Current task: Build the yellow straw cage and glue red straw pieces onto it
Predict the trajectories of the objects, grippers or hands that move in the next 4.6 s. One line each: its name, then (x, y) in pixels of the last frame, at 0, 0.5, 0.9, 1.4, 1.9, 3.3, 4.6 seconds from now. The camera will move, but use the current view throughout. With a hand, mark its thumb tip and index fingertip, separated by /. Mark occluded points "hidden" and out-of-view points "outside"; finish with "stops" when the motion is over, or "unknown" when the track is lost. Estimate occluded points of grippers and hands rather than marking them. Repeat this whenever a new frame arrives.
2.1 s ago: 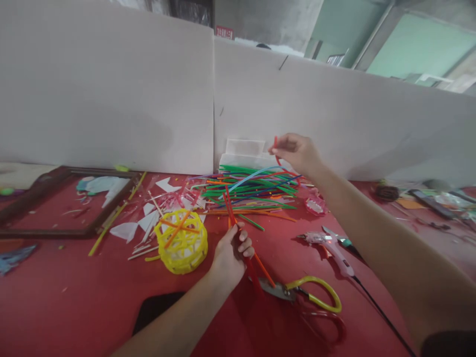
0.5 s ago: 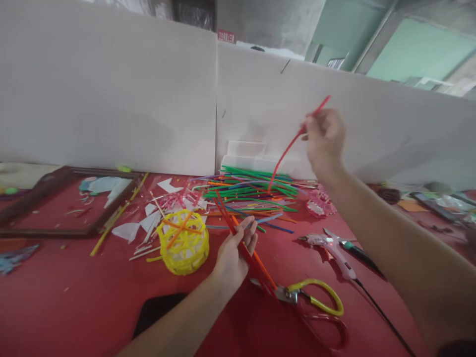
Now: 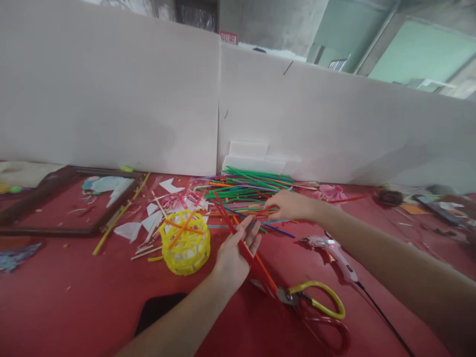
bunch of red straws: (244, 248) (244, 247) (244, 249) (256, 253) (248, 251) (244, 269) (242, 267)
red straw: (316, 204) (283, 217) hidden hidden hidden hidden hidden
left hand: (244, 227)/(249, 218) (242, 228)/(247, 217) (241, 226)/(244, 217) (246, 228)/(255, 229) (255, 226)/(253, 247) (242, 256)/(235, 247) (246, 257)/(237, 252)
right hand: (269, 217)/(267, 215) (266, 222)/(266, 226) (268, 204)/(264, 201) (243, 205)/(249, 219) (251, 222)/(248, 229) (248, 227)/(240, 232) (234, 234)/(231, 235)

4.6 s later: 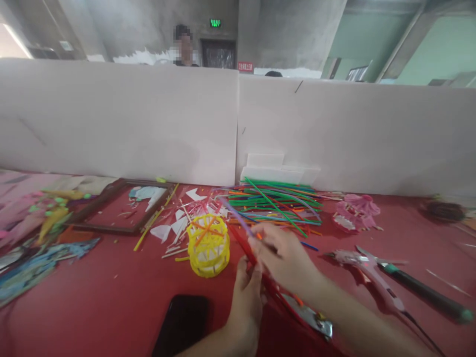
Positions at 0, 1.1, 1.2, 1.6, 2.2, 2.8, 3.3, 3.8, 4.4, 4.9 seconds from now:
bunch of red straws: (260, 273) (267, 278) (274, 272) (275, 219) (275, 229) (271, 245) (268, 232) (269, 231) (267, 237) (269, 238)
light purple straw: (251, 234) (324, 238) (340, 233) (340, 221) (297, 220) (296, 223) (296, 223) (296, 223) (296, 223) hidden
red straw: hidden hidden hidden hidden hidden hidden (284, 172) (292, 162) hidden hidden
left hand: (264, 262)/(255, 258) (262, 258)/(255, 259) (263, 250)/(259, 252) (269, 210)/(264, 211) (275, 214)/(271, 214) (264, 211)/(262, 233) (263, 212)/(270, 216) (261, 210)/(270, 206) (253, 208)/(260, 221) (256, 210)/(259, 226)
right hand: (252, 235)/(249, 238) (306, 202)/(305, 212) (321, 197)/(319, 206) (325, 192)/(324, 200) (291, 205)/(290, 206) (279, 203)/(279, 206) (298, 174)/(294, 171) (303, 174)/(297, 169) (297, 199)/(291, 193) (255, 197)/(254, 193)

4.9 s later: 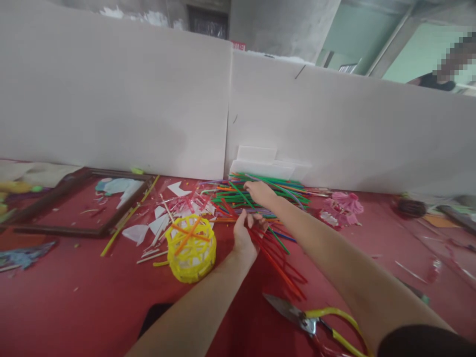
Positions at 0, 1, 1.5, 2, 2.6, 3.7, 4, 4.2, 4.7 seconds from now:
red straw: hidden hidden hidden hidden hidden (257, 183) (275, 149) (303, 137) hidden
left hand: (245, 209)/(248, 226) (245, 209)/(247, 203) (243, 210)/(245, 202) (243, 211)/(246, 202) (243, 211)/(244, 203) (243, 211)/(243, 205) (244, 210)/(243, 204) (244, 211)/(243, 205) (242, 209)/(254, 209)
right hand: (244, 193)/(243, 189) (245, 192)/(246, 186) (244, 197)/(245, 198) (249, 206)/(246, 210) (243, 203)/(243, 198) (249, 174)/(250, 173) (278, 121)/(274, 123) (328, 85)/(312, 89) (242, 194)/(245, 199)

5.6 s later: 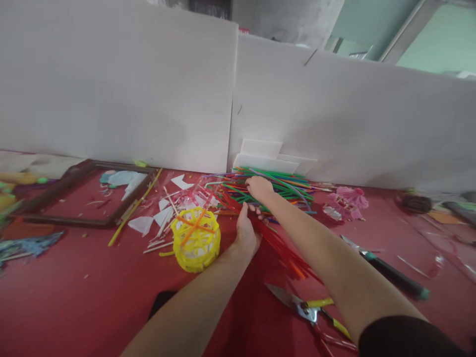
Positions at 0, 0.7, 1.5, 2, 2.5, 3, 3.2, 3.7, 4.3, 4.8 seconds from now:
red straw: hidden (259, 172) (284, 169) hidden hidden hidden hidden hidden hidden hidden
left hand: (246, 203)/(253, 210) (245, 203)/(250, 196) (248, 202)/(258, 198) (251, 198)/(252, 214) (249, 203)/(250, 218) (249, 203)/(250, 216) (249, 202)/(250, 216) (249, 203)/(250, 216) (247, 199)/(250, 191) (241, 199)/(243, 190)
right hand: (245, 188)/(246, 182) (252, 171)/(254, 168) (267, 143)/(268, 147) (247, 182)/(243, 183) (237, 192)/(237, 186) stops

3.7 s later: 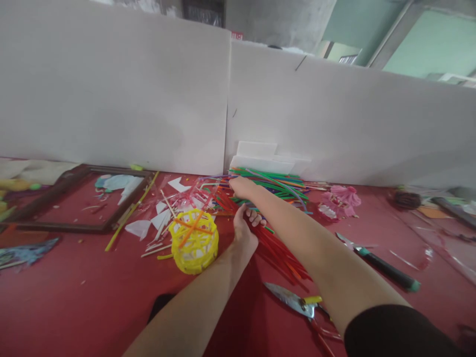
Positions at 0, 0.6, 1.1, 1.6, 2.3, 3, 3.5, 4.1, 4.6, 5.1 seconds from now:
bunch of red straws: (260, 234) (260, 225) (260, 221) (259, 224) (260, 233) stops
red straw: hidden (248, 182) (248, 182) (266, 136) hidden hidden hidden hidden hidden hidden
left hand: (246, 204)/(247, 216) (244, 200)/(247, 192) (239, 200)/(240, 192) (240, 201)/(245, 194) (247, 201)/(246, 217) (238, 201)/(241, 195) (240, 202)/(246, 196) (244, 197)/(246, 210) stops

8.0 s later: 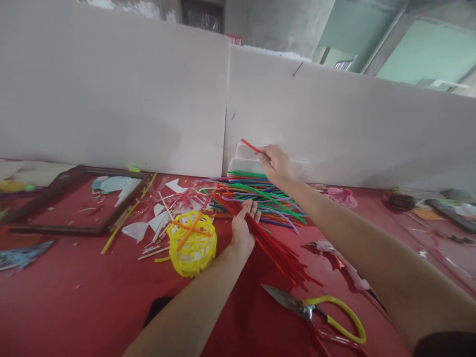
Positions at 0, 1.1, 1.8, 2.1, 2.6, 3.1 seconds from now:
left hand: (248, 207)/(246, 203) (244, 201)/(245, 217) (243, 202)/(244, 218) (244, 202)/(244, 218) (244, 202)/(245, 216) (244, 203)/(246, 214)
right hand: (259, 155)/(252, 155) (254, 190)/(252, 190) (249, 187)/(250, 185) (248, 180)/(247, 182) (227, 183)/(228, 177) (233, 137)/(230, 139)

